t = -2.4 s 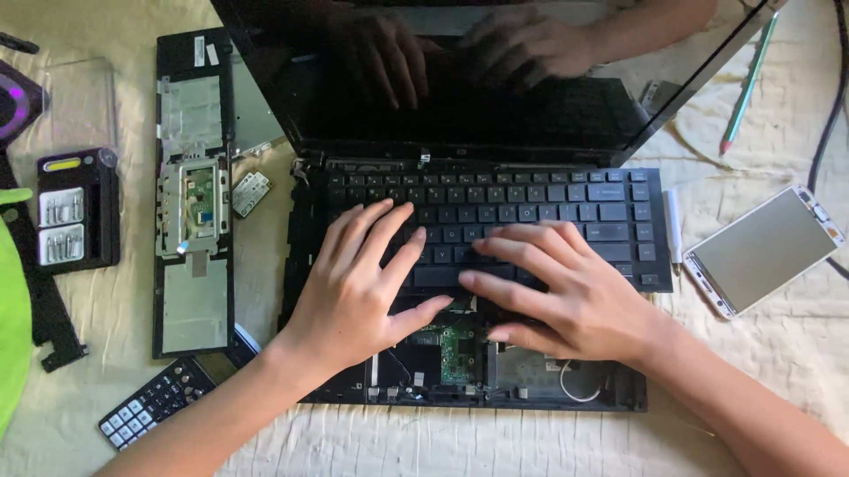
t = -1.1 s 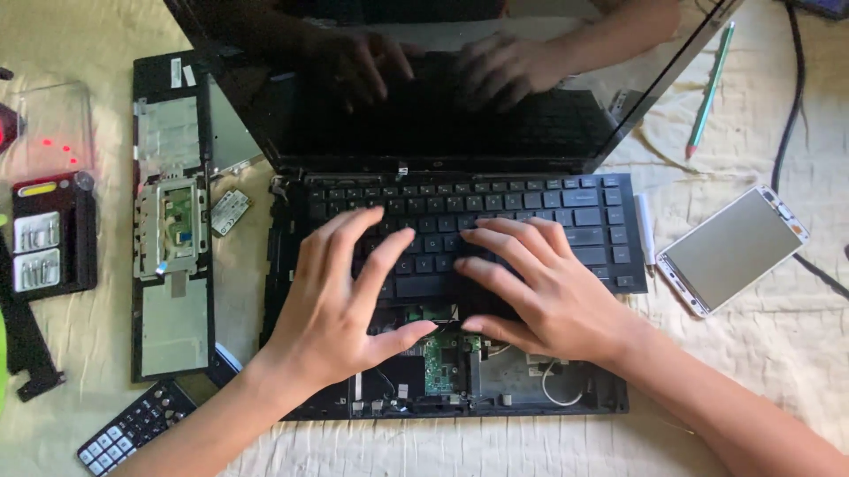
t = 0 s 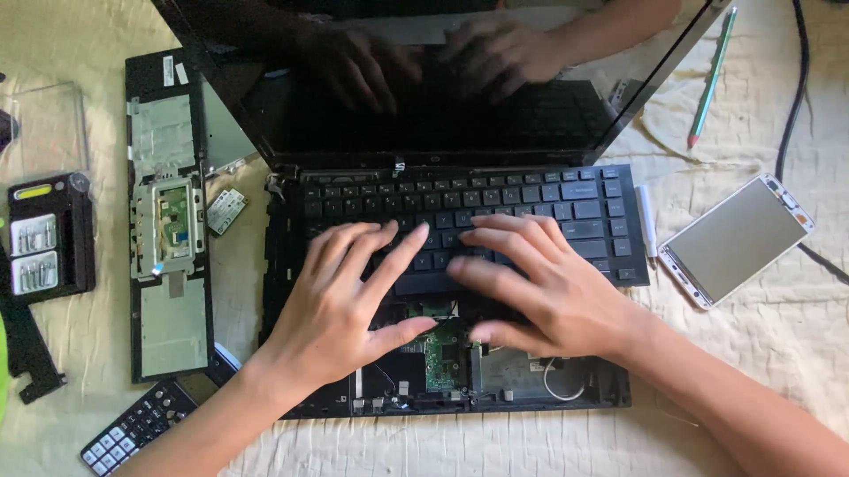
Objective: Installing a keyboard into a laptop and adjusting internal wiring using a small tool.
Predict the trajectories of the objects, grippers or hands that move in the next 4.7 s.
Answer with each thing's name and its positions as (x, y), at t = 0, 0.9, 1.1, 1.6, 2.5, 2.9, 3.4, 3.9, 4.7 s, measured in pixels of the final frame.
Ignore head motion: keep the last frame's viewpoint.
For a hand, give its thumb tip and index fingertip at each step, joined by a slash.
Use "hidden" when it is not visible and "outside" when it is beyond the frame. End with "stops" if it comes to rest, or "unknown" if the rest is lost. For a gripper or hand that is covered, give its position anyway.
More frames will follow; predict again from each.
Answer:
left hand: (434, 321)/(416, 232) (436, 319)/(410, 249) (436, 321)/(425, 249) (439, 322)/(419, 245) (435, 313)/(411, 250) (432, 308)/(387, 244) (431, 306)/(426, 252) (450, 344)/(388, 251) (447, 348)/(400, 247)
right hand: (467, 333)/(456, 264) (463, 331)/(452, 285) (473, 289)/(470, 233) (468, 315)/(460, 257) (476, 279)/(493, 245) (462, 336)/(456, 287) (475, 281)/(479, 243) (461, 328)/(450, 263) (465, 293)/(463, 240)

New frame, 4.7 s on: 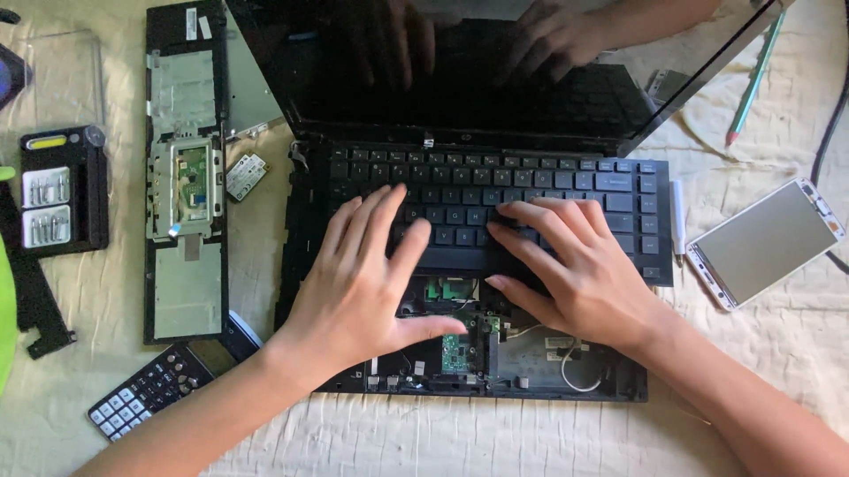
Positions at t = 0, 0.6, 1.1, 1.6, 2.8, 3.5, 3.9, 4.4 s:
left hand: (469, 335)/(425, 229) (460, 304)/(436, 240) (460, 301)/(433, 227) (455, 299)/(439, 224) (460, 307)/(448, 215) (454, 297)/(439, 253) (454, 296)/(434, 235) (436, 261)/(383, 223)
right hand: (489, 281)/(492, 226) (494, 297)/(502, 248) (494, 310)/(477, 245) (491, 284)/(494, 231) (495, 292)/(495, 237) (490, 283)/(496, 233) (483, 315)/(476, 269) (503, 260)/(515, 222)

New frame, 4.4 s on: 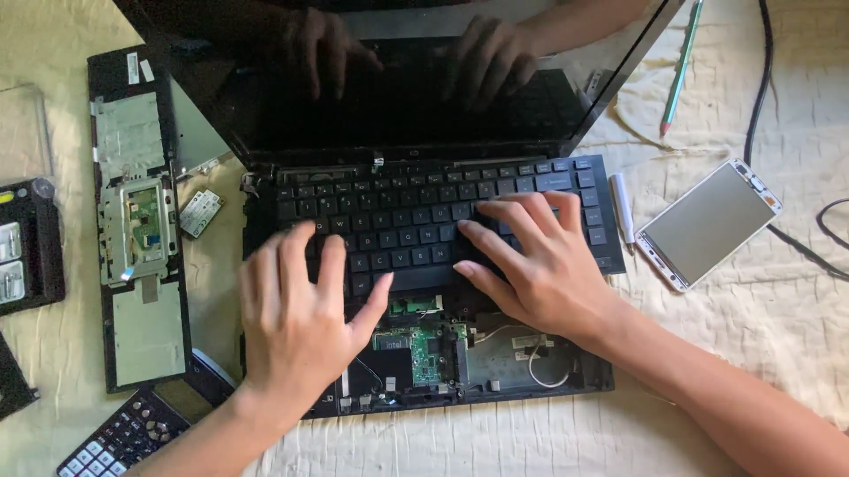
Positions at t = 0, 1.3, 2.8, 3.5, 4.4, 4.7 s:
left hand: (394, 274)/(338, 243) (423, 320)/(390, 245) (401, 283)/(344, 256) (399, 297)/(392, 240) (410, 301)/(384, 241) (402, 300)/(381, 255)
right hand: (458, 266)/(466, 228) (446, 327)/(434, 259) (456, 260)/(474, 227) (444, 315)/(427, 264) (445, 290)/(450, 241) (446, 287)/(455, 242)

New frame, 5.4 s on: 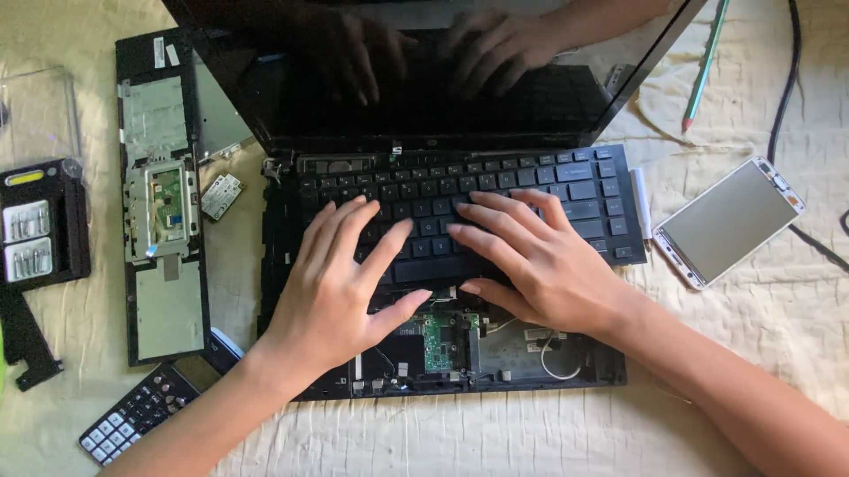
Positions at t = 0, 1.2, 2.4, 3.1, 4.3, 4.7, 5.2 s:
black laptop keyboard: (470, 219) (470, 222) (460, 194) (479, 182) (441, 178) (428, 167) (438, 166)
left hand: (426, 290)/(407, 223) (427, 290)/(403, 201) (415, 308)/(419, 303) (415, 296)/(422, 298) (396, 256)/(379, 189) (364, 212)/(362, 194) (369, 199)/(369, 193)
right hand: (460, 288)/(454, 226) (461, 291)/(457, 212) (542, 201)/(520, 182) (581, 197)/(573, 171) (535, 187)/(532, 188) (522, 172)/(536, 166) (535, 226)/(537, 161)

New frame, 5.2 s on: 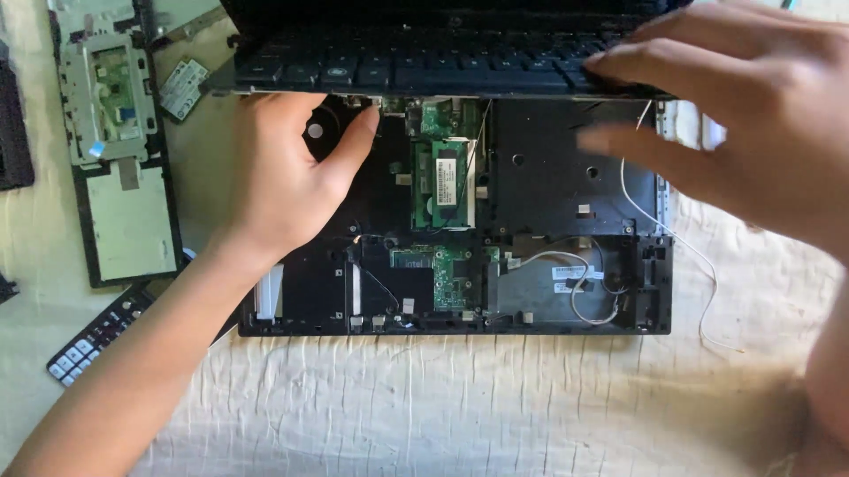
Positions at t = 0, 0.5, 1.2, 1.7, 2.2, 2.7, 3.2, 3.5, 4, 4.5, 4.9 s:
black laptop keyboard: (464, 64) (492, 69) (485, 97) (502, 181) (654, 150) (846, 200) outside outside outside stops
small white screwdriver: (709, 129) (709, 129) (709, 129) (709, 129) (709, 129) (709, 129) (709, 129) (709, 129) (709, 129) (719, 131) (729, 141)
small silver tape piece: hidden hidden hidden hidden (333, 179) (322, 180) (316, 179) (316, 176) (314, 183) (314, 184) (307, 182)
left hand: (372, 106)/(373, 99) (236, 66)/(244, 138) (277, 176)/(254, 142) (214, 91)/(199, 138) (314, 187)/(317, 188) (307, 153)/(321, 150) (302, 154)/(316, 153) (302, 152)/(314, 151) (303, 158)/(315, 159) (300, 163)/(317, 164) (291, 159)/(304, 164)
right hand: (585, 150)/(598, 61) (707, 68)/(712, 23) (708, 147)/(704, 103) (749, 194)/(782, 143) outside outside outside outside (662, 197)/(685, 145) (713, 194)/(725, 126) (698, 193)/(728, 145)

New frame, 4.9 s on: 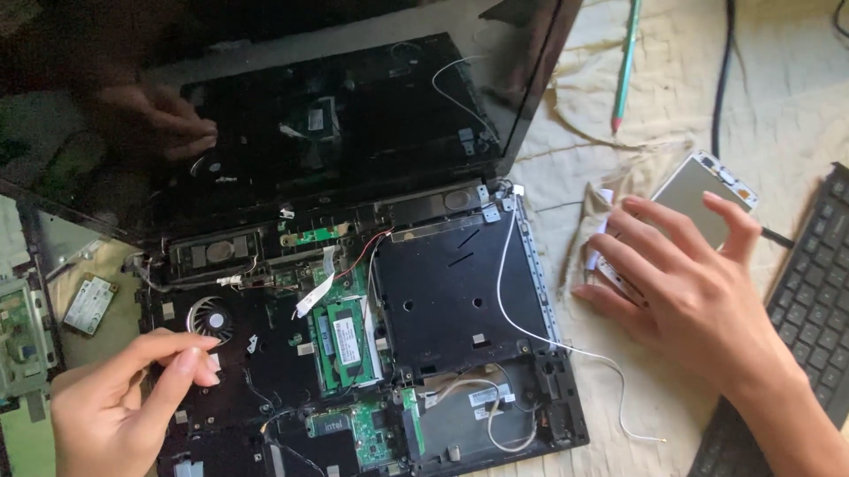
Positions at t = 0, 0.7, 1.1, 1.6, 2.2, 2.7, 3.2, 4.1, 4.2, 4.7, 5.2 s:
small white screwdriver: (600, 228) (597, 223) (609, 231) (657, 257) (689, 265) (671, 285) (653, 279) (648, 282) (665, 288) (660, 266) hidden
small silver tape piece: (214, 362) (214, 362) (217, 364) (219, 363) (215, 362) (217, 359) (212, 358) (217, 361) (217, 362) (196, 385) (194, 390)
left hand: (193, 348)/(210, 343) (192, 353)/(210, 345) (196, 355)/(213, 344) (197, 357)/(213, 346) (192, 350)/(208, 342) (194, 349)/(208, 344) (190, 346)/(203, 341) (197, 349)/(215, 343) (200, 351)/(220, 340) (185, 377)/(209, 370) (184, 381)/(206, 372)
right hand: (579, 289)/(590, 244) (583, 289)/(589, 239) (587, 282)/(602, 245) (646, 276)/(707, 218) (688, 257)/(689, 255) (673, 272)/(672, 266) (665, 274)/(655, 264) (647, 290)/(643, 261) (658, 281)/(639, 258) (626, 278)/(607, 243) (713, 470)/(658, 432)

